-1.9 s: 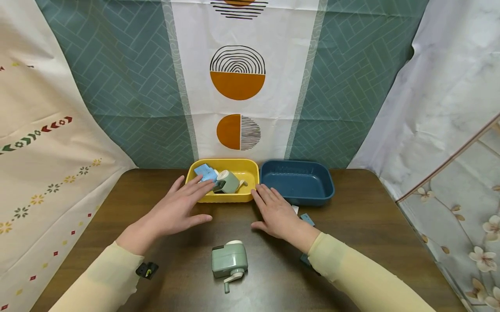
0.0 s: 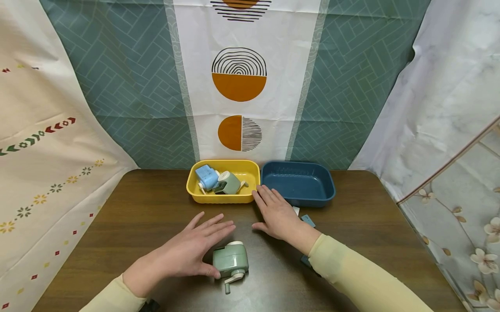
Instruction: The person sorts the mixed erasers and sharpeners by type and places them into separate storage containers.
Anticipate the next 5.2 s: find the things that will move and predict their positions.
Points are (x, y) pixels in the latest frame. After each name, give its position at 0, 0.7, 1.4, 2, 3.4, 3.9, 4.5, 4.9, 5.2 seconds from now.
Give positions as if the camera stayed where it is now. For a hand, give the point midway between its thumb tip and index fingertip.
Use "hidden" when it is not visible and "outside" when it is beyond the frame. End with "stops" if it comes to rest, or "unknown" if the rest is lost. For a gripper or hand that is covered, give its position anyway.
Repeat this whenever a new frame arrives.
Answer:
green hand-crank pencil sharpener: (230, 261) (230, 261) (231, 260) (230, 260) (225, 226) (227, 203) (231, 183) (234, 174) (236, 171)
left hand: (225, 251) (226, 259) (225, 259) (224, 258) (217, 224) (219, 202) (224, 184) (228, 173) (231, 169)

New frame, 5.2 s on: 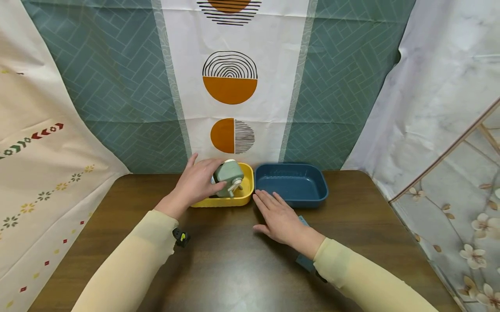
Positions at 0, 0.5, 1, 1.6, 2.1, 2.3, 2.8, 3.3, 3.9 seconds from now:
green hand-crank pencil sharpener: (229, 173) (234, 174) (238, 175) (241, 181) stops
left hand: (223, 172) (228, 172) (233, 172) (237, 176) (230, 176) (225, 177) (216, 179) (210, 182) (199, 186)

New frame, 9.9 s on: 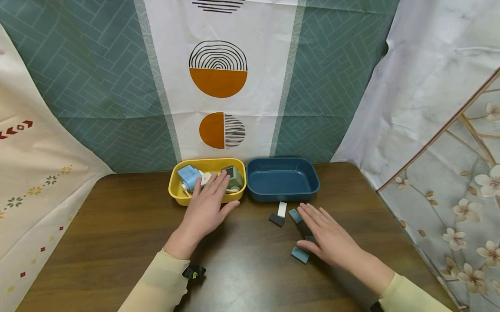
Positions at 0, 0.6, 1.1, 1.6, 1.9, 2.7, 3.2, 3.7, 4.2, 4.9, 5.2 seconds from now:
blue rectangular eraser: (310, 238) (310, 238) (310, 238) (310, 238) (310, 238) (313, 241) (313, 239) (311, 225) (306, 197) (295, 180) (292, 176)
left hand: (231, 190) (252, 199) stops
right hand: (296, 226) (301, 233) (308, 237) (310, 239) (312, 242) (314, 244) (314, 243) (313, 227) (307, 199) (296, 182) (294, 178)

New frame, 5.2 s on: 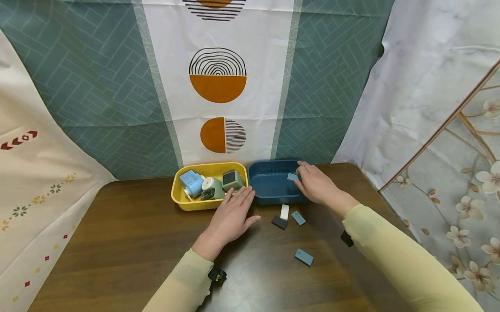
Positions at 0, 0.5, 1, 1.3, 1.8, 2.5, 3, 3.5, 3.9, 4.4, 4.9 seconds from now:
right hand: (295, 180) (291, 177) (291, 176) (290, 176) (294, 176) (296, 182) (293, 195) (289, 213) (281, 223) (276, 225) (278, 226)

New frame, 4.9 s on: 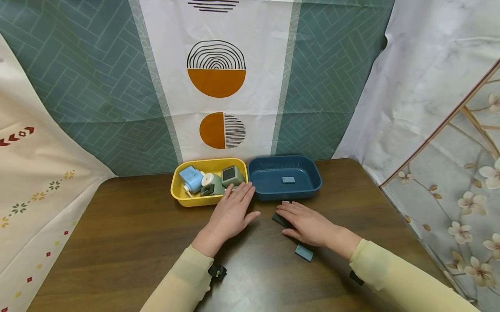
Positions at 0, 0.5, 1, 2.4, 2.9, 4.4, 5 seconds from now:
black rectangular eraser: (280, 220) (282, 222) (282, 224) (289, 210) (294, 189) (302, 168) (303, 168)
right hand: (278, 223) (279, 224) (279, 226) (288, 213) (296, 192) (304, 171) (305, 170)

